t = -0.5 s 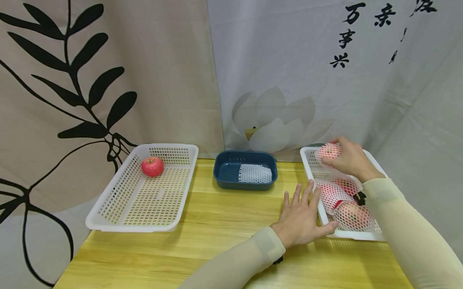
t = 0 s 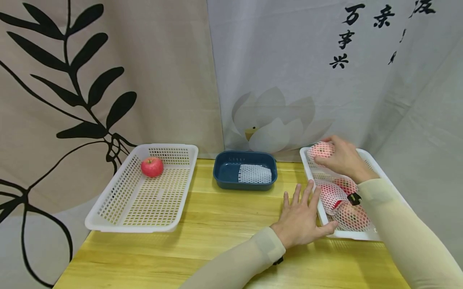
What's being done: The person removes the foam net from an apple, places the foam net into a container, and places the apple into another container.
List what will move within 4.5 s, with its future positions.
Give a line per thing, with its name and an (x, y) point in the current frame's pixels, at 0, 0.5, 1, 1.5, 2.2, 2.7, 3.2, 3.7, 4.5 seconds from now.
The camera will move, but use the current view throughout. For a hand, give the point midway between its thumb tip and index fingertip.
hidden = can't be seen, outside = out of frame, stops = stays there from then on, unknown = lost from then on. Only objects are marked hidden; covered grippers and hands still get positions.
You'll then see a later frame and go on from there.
red apple: (323, 152) (314, 151) (306, 155) (296, 161) (283, 173) (271, 184) (259, 201) (256, 207) (259, 205)
white foam net: (322, 152) (313, 151) (305, 155) (296, 161) (282, 173) (270, 185) (258, 202) (255, 208) (258, 205)
left hand: (324, 202) (323, 203) (310, 207) (287, 206) (250, 201) (238, 201) (229, 200) (228, 200) (235, 198)
right hand: (314, 151) (306, 149) (297, 152) (288, 158) (273, 170) (262, 181) (250, 198) (247, 204) (250, 201)

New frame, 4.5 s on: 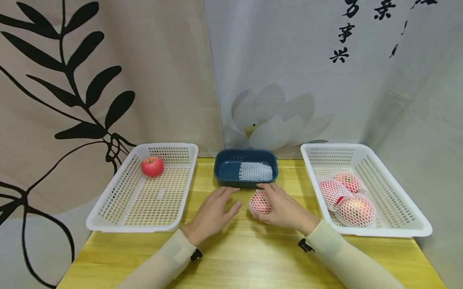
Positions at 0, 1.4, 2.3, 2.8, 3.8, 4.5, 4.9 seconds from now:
red apple: (260, 203) (260, 204) (261, 207) (258, 210) (256, 209) (249, 203) (243, 203)
left hand: (236, 196) (245, 198) (248, 203) (251, 208) (253, 209) (248, 201) (244, 201)

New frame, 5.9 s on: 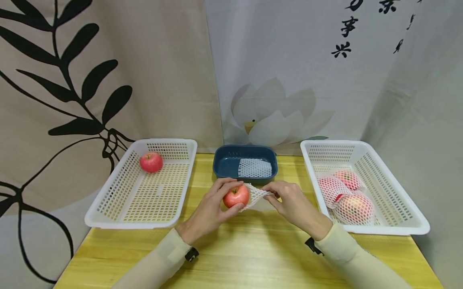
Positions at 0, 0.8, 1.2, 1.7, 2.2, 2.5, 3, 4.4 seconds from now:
white foam net: (255, 196) (260, 197) (260, 192) (262, 179) (260, 169) (257, 163) (255, 159) (251, 163)
right hand: (259, 195) (263, 192) (266, 186) (266, 174) (265, 163) (263, 157) (257, 149) (250, 164)

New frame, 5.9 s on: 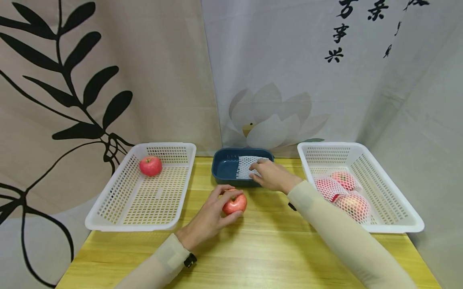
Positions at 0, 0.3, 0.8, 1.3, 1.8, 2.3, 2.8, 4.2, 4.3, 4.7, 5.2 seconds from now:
red apple: (234, 203) (233, 201) (227, 194) (217, 188) (202, 181) (188, 170) (175, 163) (172, 164) stops
left hand: (239, 203) (238, 201) (230, 194) (220, 186) (206, 179) (190, 167) (177, 159) (173, 159) (174, 160) (173, 162) (176, 155)
right hand: (246, 174) (245, 174) (247, 174) (248, 178) (258, 179) (267, 176) (274, 173) (301, 163) (302, 162) (310, 162) (313, 163)

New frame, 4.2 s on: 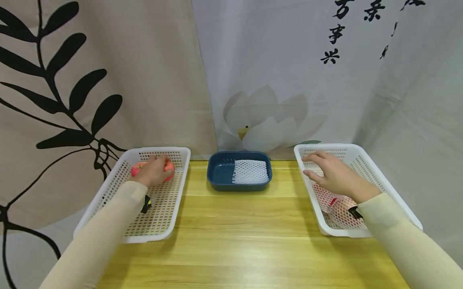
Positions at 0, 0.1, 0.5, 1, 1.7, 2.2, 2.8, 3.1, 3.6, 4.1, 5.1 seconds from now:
left hand: (167, 164) (168, 164) (167, 166) (170, 160) (196, 168) (231, 189) (278, 201) (292, 202) (313, 204) (320, 204) (318, 203)
right hand: (298, 166) (299, 166) (307, 165) (310, 166) (308, 180) (306, 186) (309, 190) (308, 194) stops

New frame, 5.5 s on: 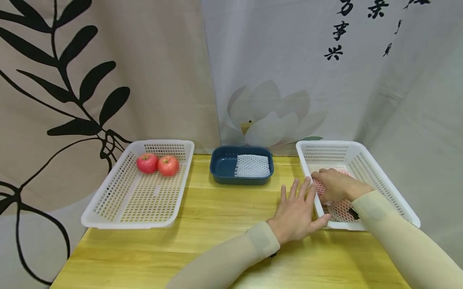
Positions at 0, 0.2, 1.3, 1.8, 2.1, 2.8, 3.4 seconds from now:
apple wrapped in white foam net: (323, 186) (322, 186) (322, 174) (322, 167) (322, 166) (318, 164) (309, 167)
left hand: (318, 198) (318, 199) (319, 198) (318, 197) (318, 198) (300, 193) (284, 192)
right hand: (311, 189) (311, 189) (310, 176) (311, 167) (312, 165) (308, 162) (299, 165)

